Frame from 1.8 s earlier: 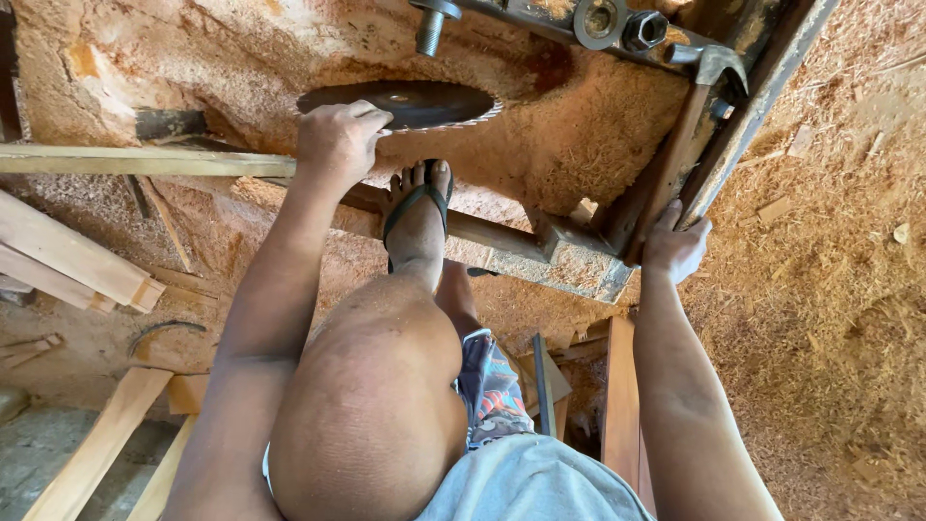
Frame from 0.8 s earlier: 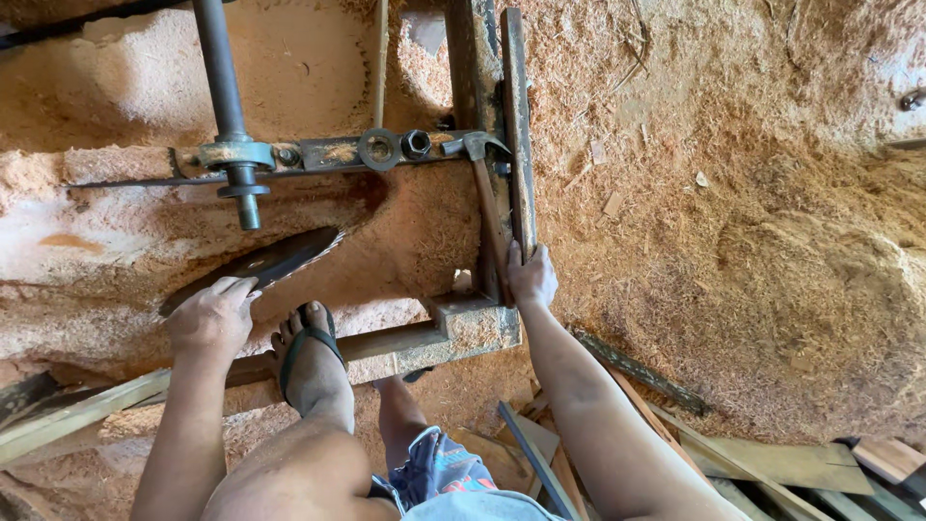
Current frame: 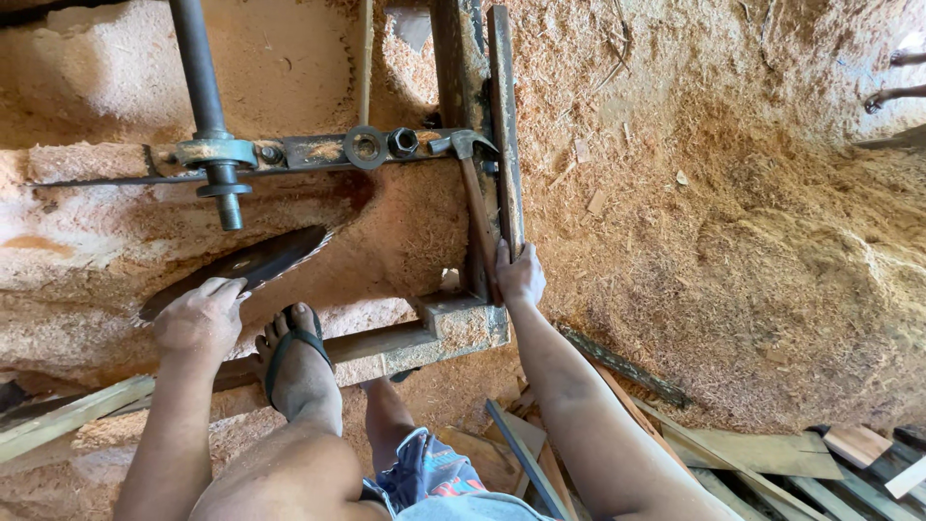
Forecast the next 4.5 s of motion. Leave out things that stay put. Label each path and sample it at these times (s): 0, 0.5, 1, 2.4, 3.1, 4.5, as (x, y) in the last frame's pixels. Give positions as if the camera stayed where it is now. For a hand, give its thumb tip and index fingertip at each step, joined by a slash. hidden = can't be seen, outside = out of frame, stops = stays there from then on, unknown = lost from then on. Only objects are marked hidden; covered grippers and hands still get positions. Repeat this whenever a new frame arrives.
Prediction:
dark brown fine-toothed circular saw blade: (236, 269) (241, 272) (241, 274) (271, 264) (270, 262) (265, 268)
left hand: (234, 299)/(242, 282) (240, 299)/(248, 284) (244, 299)/(249, 288) (269, 276)/(272, 268) (270, 276)/(275, 268) (274, 281)/(279, 271)

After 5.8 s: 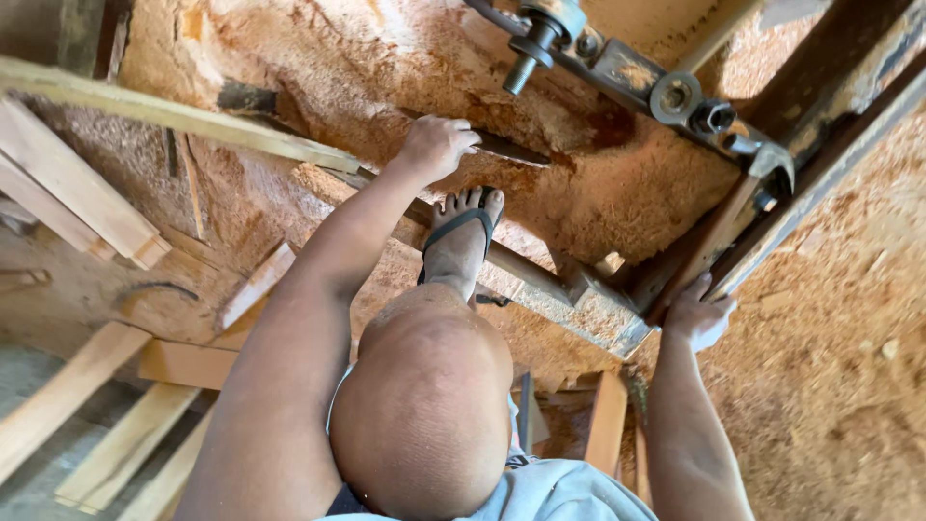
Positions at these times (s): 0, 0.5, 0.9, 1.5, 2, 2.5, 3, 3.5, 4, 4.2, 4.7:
dark brown fine-toothed circular saw blade: (480, 140) (484, 143) (488, 138) (558, 190) (591, 227) (570, 212) (569, 218) (580, 211) (567, 198) (537, 188) (536, 190)
left hand: (479, 146)/(482, 142) (482, 144)/(487, 138) (467, 137)/(476, 132) (519, 174)/(523, 168) (570, 207)/(572, 206) (554, 212)/(559, 210) (552, 213)/(560, 215) (565, 178)/(572, 184) (559, 174)/(570, 180) (533, 171)/(526, 171) (521, 165)/(523, 167)
right hand: (707, 277)/(725, 298) (704, 279)/(716, 300) (701, 280)/(708, 302) (697, 262)/(702, 284) (691, 268)/(699, 290) (668, 281)/(691, 296) (665, 288)/(688, 303) (668, 288)/(682, 306) (673, 301)/(691, 311) stops

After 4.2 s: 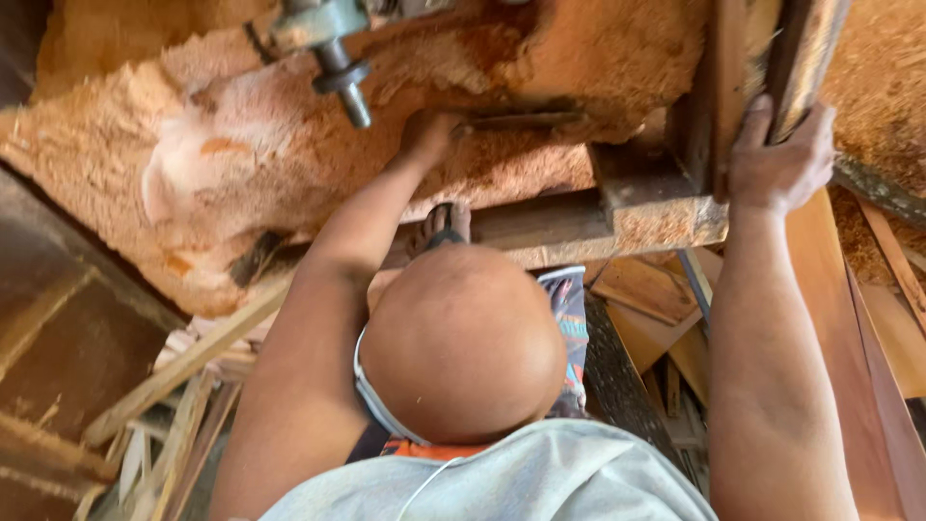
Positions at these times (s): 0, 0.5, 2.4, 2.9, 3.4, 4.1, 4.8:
grey coarse-toothed circular saw blade: hidden hidden hidden hidden (403, 99) (447, 182) (451, 230)
right hand: (763, 112)/(805, 112) (759, 119)/(801, 107) (756, 122)/(802, 118) (757, 112)/(802, 109) (778, 77)/(817, 90) (809, 54)/(868, 54) (819, 44)/(856, 53)

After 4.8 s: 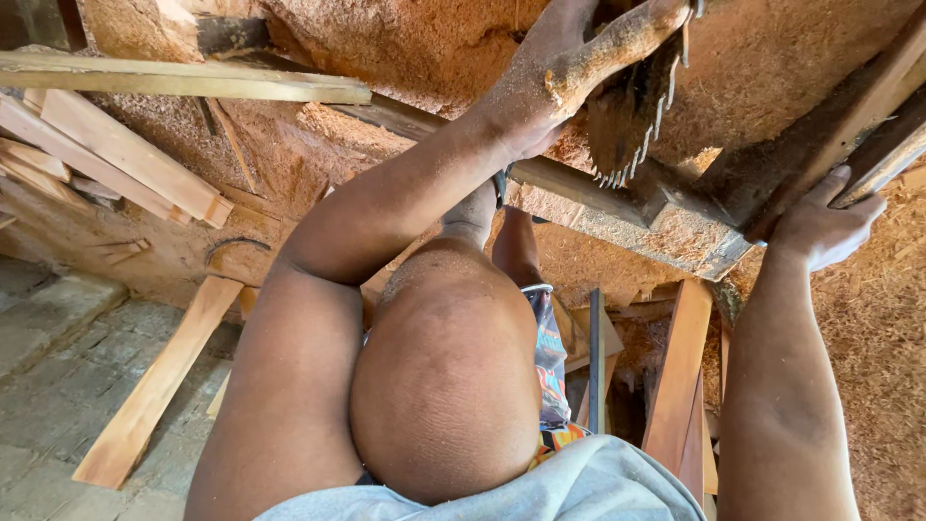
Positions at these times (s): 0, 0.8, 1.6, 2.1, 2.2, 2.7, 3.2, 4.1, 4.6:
grey coarse-toothed circular saw blade: (634, 80) (617, 74) (608, 85) (601, 76) (595, 74) (583, 69) (574, 73) (582, 79) (584, 79)
left hand: (649, 42)/(670, 26) (623, 80)/outside (620, 104)/(597, 1) (612, 91)/outside (603, 86)/(590, 3) (592, 62)/outside (582, 50)/(586, 1) (590, 56)/(592, 6) (588, 65)/(578, 13)
right hand: (848, 168)/(861, 191) (849, 165)/(860, 187) (847, 167)/(881, 192) (849, 169)/(882, 196) (847, 175)/(854, 197) (856, 164)/(873, 190) (854, 167)/(861, 190) (854, 168)/(865, 188) (857, 153)/(909, 192)

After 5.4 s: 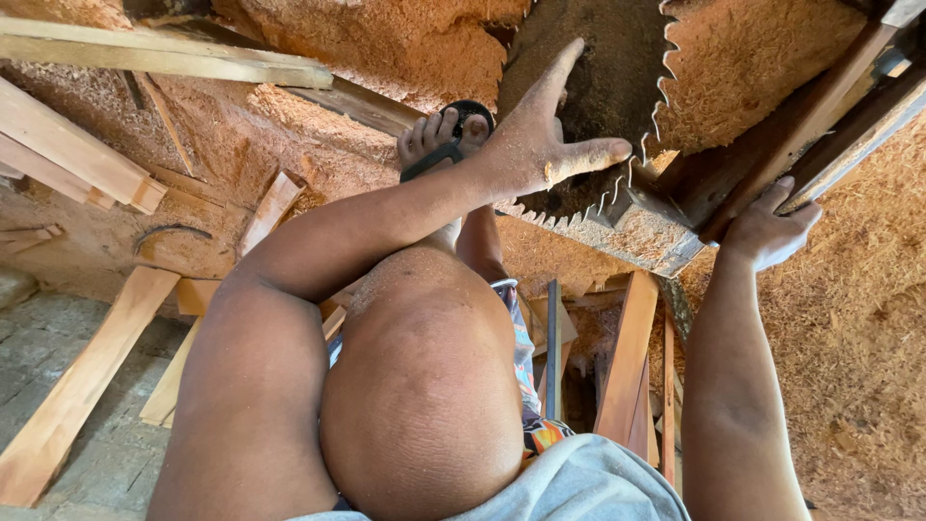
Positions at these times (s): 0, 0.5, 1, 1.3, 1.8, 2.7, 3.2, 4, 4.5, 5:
grey coarse-toothed circular saw blade: (582, 94) (591, 95) (574, 95) (552, 138) (548, 143) (535, 138) (526, 135) (532, 139) stops
left hand: (617, 159)/(577, 43) (619, 178)/(587, 49) (578, 100)/(581, 27) (580, 122)/(574, 79) (572, 155)/(560, 89) (536, 140)/(542, 87) (515, 159)/(521, 94) (521, 183)/(535, 102) (524, 172)/(539, 106) (520, 200)/(534, 107)
right hand: (791, 177)/(792, 197) (791, 174)/(808, 197) (768, 170)/(778, 193) (768, 168)/(774, 192) (770, 169)/(777, 192) (775, 174)/(781, 199) stops

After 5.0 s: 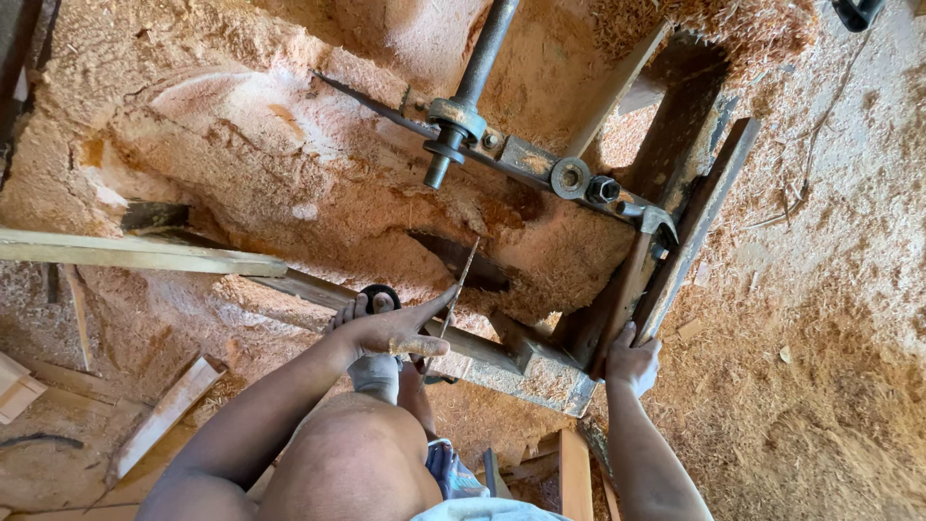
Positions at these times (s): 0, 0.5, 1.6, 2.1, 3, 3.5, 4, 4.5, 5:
grey coarse-toothed circular saw blade: (453, 304) (453, 305) (443, 290) (442, 269) (328, 320) (369, 357) hidden hidden hidden
left hand: (445, 352)/(449, 285) (447, 356)/(450, 283) (457, 327)/(435, 271) (450, 298)/(433, 238) (151, 450)/(221, 327) (337, 378)/(364, 334) (334, 458)/(325, 457) (503, 461)/(475, 455) (610, 413)/(586, 422)
right hand: (631, 326)/(642, 346) (632, 326)/(645, 344) (639, 322)/(658, 336) (634, 313)/(650, 332) (616, 358)/(613, 361) (538, 485)/(521, 488) outside outside outside

